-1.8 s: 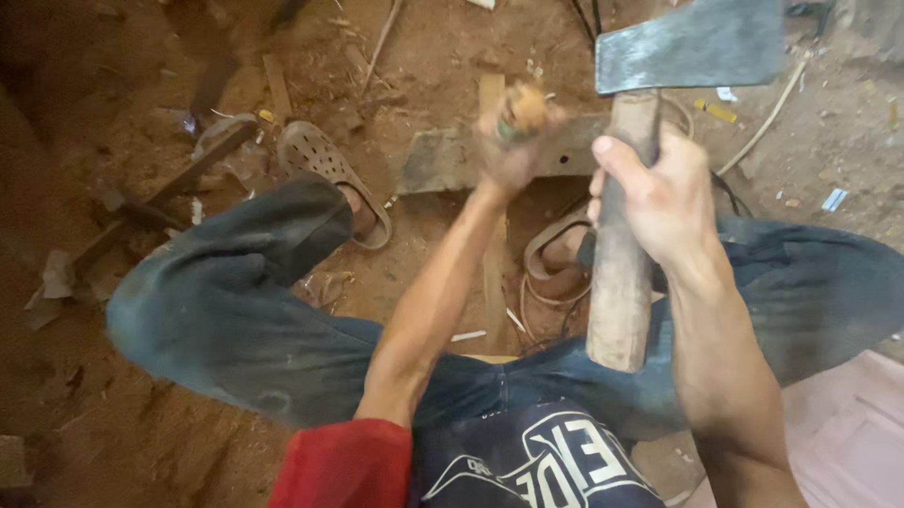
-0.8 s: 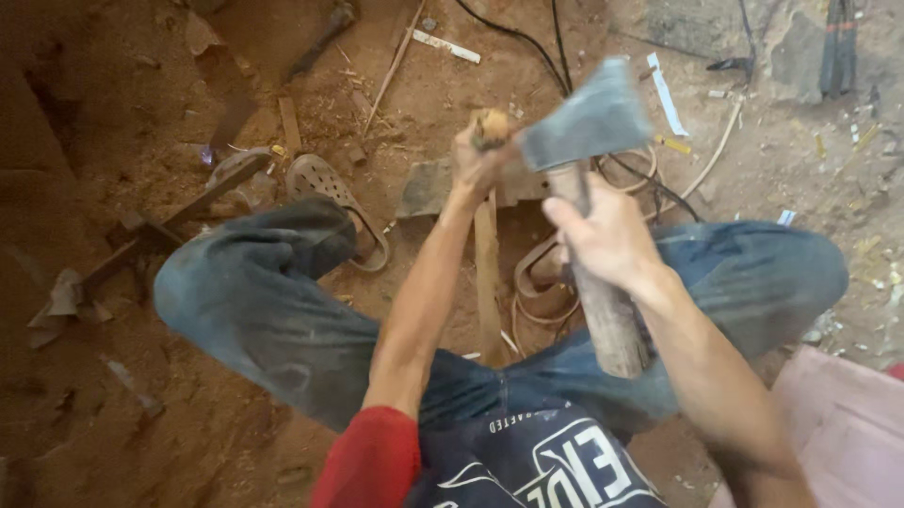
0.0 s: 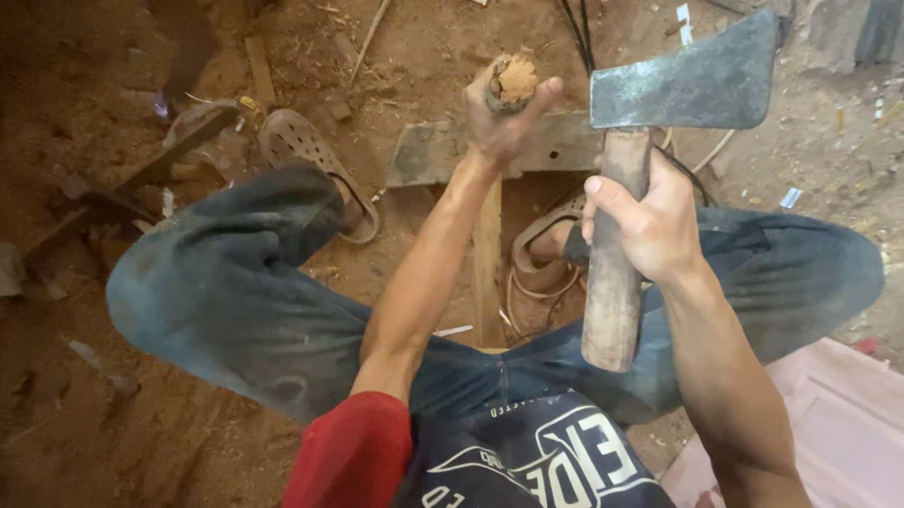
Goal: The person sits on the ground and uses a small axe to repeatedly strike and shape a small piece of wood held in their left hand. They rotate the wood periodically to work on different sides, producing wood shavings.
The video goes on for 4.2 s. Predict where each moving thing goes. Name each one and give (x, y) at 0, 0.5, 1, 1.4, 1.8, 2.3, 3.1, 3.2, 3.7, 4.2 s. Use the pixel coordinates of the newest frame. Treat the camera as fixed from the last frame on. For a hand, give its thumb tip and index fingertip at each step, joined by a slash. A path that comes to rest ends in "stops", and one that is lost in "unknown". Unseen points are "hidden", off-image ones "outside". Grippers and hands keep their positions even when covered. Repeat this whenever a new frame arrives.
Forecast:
small axe with wooden handle: (630, 145) (615, 152) (597, 133) (686, 60) (716, 47) (585, 144) (837, 89) (644, 143) (641, 136) (594, 139)
chisel with frayed wooden handle: (511, 83) (508, 87) (524, 108) (521, 95) (514, 100) (511, 105) (520, 129) (516, 134) (512, 119) (519, 123)
left hand: (555, 82)/(534, 87) (552, 90)/(532, 87) (560, 115)/(543, 103) (550, 104)/(534, 98) (552, 111)/(535, 106) (555, 114)/(539, 97) (556, 133)/(538, 131) (553, 133)/(531, 129) (551, 128)/(532, 122) (545, 129)/(539, 123)
right hand: (594, 182)/(601, 169) (577, 191)/(584, 175) (565, 165)/(595, 114) (617, 107)/(648, 75) (676, 143)/(707, 108) (566, 186)/(592, 175) (700, 159)/(718, 142) (587, 166)/(598, 166) (580, 175)/(611, 135) (553, 174)/(576, 153)

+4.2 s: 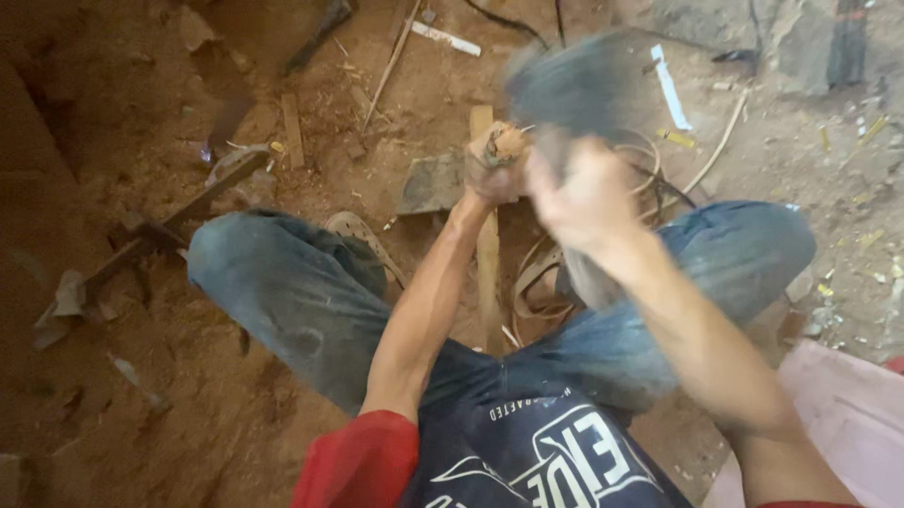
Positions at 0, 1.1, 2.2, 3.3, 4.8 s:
small axe with wooden handle: (557, 138) (641, 97) (588, 169) (614, 214) (529, 236)
chisel with frayed wooden handle: (504, 145) (502, 131) (504, 68) (464, 140) (479, 191)
left hand: (528, 149)/(522, 144) (533, 145)/(526, 142) (522, 95)/(521, 91) (501, 148)/(488, 148) (521, 187)/(510, 173)
right hand: (525, 168)/(545, 153) (595, 154)/(608, 137) (566, 194)/(570, 197) (591, 235)/(592, 239) (516, 245)/(540, 224)

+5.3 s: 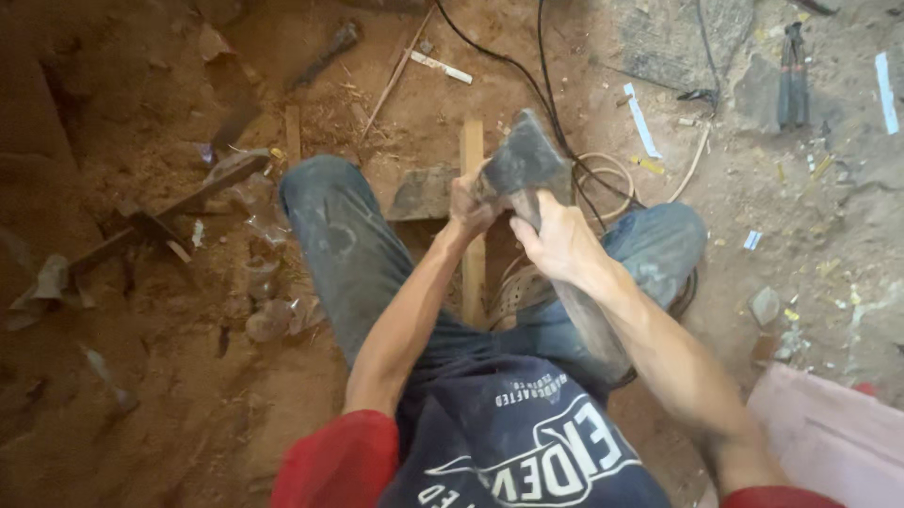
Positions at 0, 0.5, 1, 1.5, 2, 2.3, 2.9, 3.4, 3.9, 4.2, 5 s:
small axe with wooden handle: (525, 199) (621, 238) (595, 220) (586, 226) (611, 212) (702, 165) (685, 98) (685, 75) (678, 77) (524, 176) (551, 147)
chisel with frayed wooden handle: (483, 183) (521, 158) (509, 132) (509, 135) (524, 159) (520, 146) (511, 155) (505, 156) (494, 153) (485, 165) (492, 145)
left hand: (515, 191)/(505, 183) (549, 154)/(531, 153) (541, 135)/(528, 141) (543, 131)/(525, 138) (547, 152)/(530, 152) (544, 150)/(529, 142) (536, 162)/(524, 157) (531, 159)/(521, 158) (524, 151)/(513, 148) (512, 150)/(509, 146) (525, 148)/(514, 136)
right hand: (513, 221)/(535, 194) (599, 251)/(599, 256) (573, 238)/(576, 238) (567, 243)/(571, 247) (587, 231)/(587, 216) (647, 187)/(658, 166) (615, 119)/(637, 111) (609, 111)/(631, 89) (621, 116)/(631, 100) (516, 194)/(526, 170) (541, 173)/(560, 154)

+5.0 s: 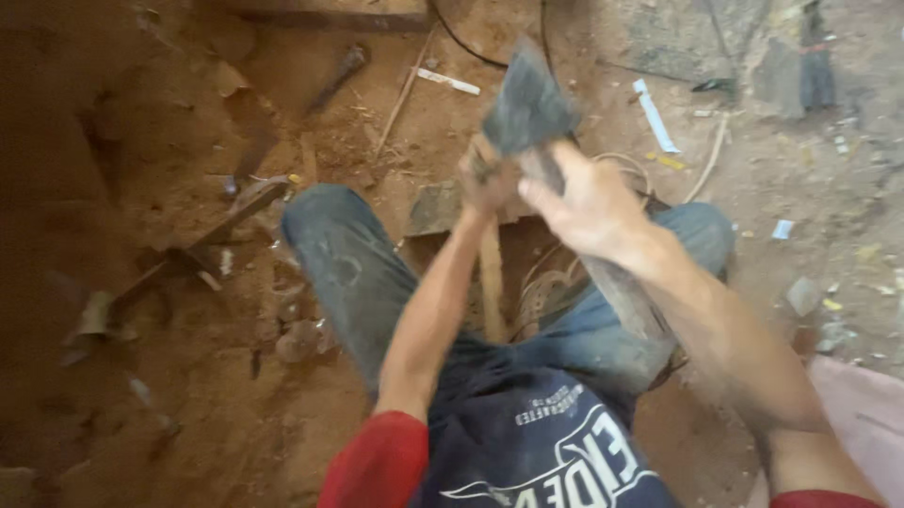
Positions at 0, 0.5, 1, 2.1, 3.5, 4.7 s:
small axe with wooden handle: (538, 158) (516, 176) (510, 155) (523, 190) (589, 235) (567, 179)
chisel with frayed wooden handle: (483, 155) (484, 187) (481, 162) (485, 187) (471, 118) (499, 189)
left hand: (517, 155)/(505, 145) (487, 158)/(490, 163) (514, 157)/(499, 134) (513, 166)/(502, 155) (505, 113)/(503, 123) (525, 196)/(511, 188)
right hand: (530, 185)/(548, 164) (507, 183)/(528, 173) (506, 183)/(517, 156) (512, 211)/(518, 193) (567, 251)/(572, 258) (541, 189)/(560, 175)

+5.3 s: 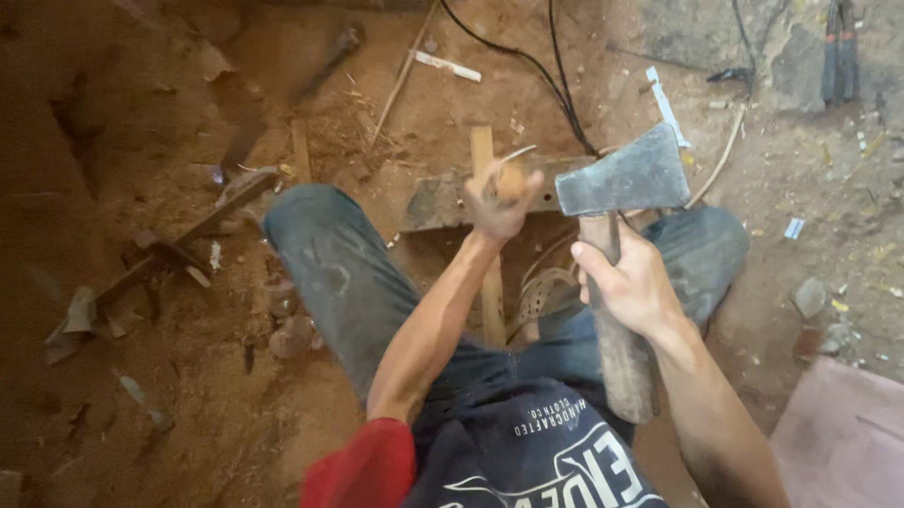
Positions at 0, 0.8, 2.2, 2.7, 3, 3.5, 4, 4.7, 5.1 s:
small axe with wooden handle: (600, 226) (603, 231) (610, 186) (692, 137) (544, 181) (543, 177) (553, 201) (590, 216) (599, 234)
chisel with frayed wooden handle: (506, 183) (496, 158) (500, 182) (501, 164) (490, 162) (486, 159) (502, 194) (502, 52) (489, 85)
left hand: (538, 156)/(521, 161) (533, 152)/(512, 163) (528, 186)/(513, 183) (525, 170)/(512, 164) (524, 168)/(509, 156) (525, 163)/(519, 146) (526, 158)/(514, 148) (525, 71)/(521, 85) (522, 80)/(517, 91)
right hand: (576, 242)/(578, 230) (572, 250)/(575, 236) (560, 203)/(567, 203) (597, 162)/(604, 151) (536, 205)/(554, 183) (534, 203)/(557, 184) (543, 229)/(551, 218) (569, 237)/(574, 241) (577, 249)/(582, 258)

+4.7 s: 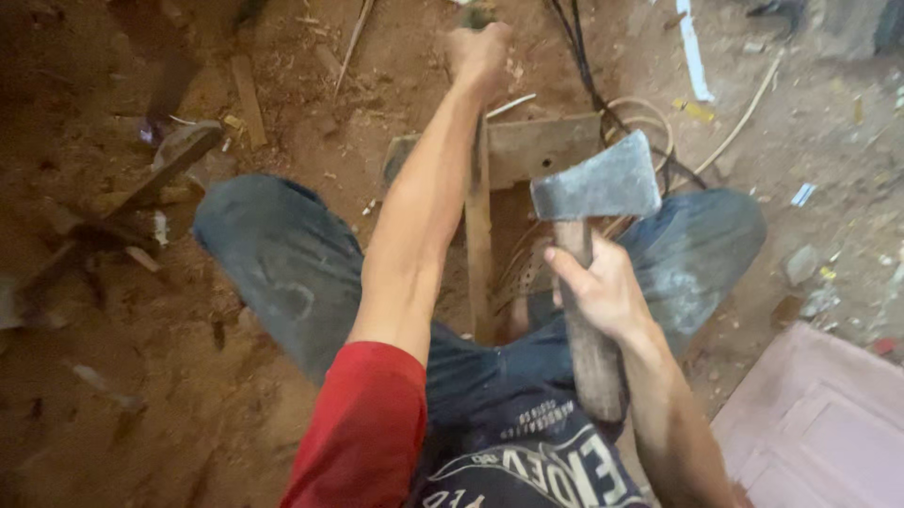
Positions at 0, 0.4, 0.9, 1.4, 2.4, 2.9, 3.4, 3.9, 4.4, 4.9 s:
small axe with wooden handle: (573, 233) (583, 257) (607, 278) (642, 228) (537, 235) (594, 278) (586, 295) (569, 300) (522, 264) (498, 232)
chisel with frayed wooden handle: (477, 17) (462, 69) (493, 173) (470, 182) (471, 158) (509, 163) (468, 172) (481, 216) (464, 212) (450, 192)
left hand: (505, 41)/(500, 58) (500, 65)/(494, 76) (530, 172)/(514, 158) (503, 188)/(490, 183) (500, 159)/(489, 150) (542, 178)/(517, 178) (511, 167)/(485, 179) (509, 207)/(496, 201) (500, 211)/(481, 207) (490, 192)/(478, 182)
right hand: (551, 257)/(556, 259) (559, 274)/(564, 280) (578, 303)/(585, 276) (590, 266)/(601, 230) (523, 262)/(546, 246) (566, 300)/(568, 300) (559, 314)/(562, 303) (536, 315)/(543, 287) (507, 282)/(529, 262) (498, 260)/(529, 266)

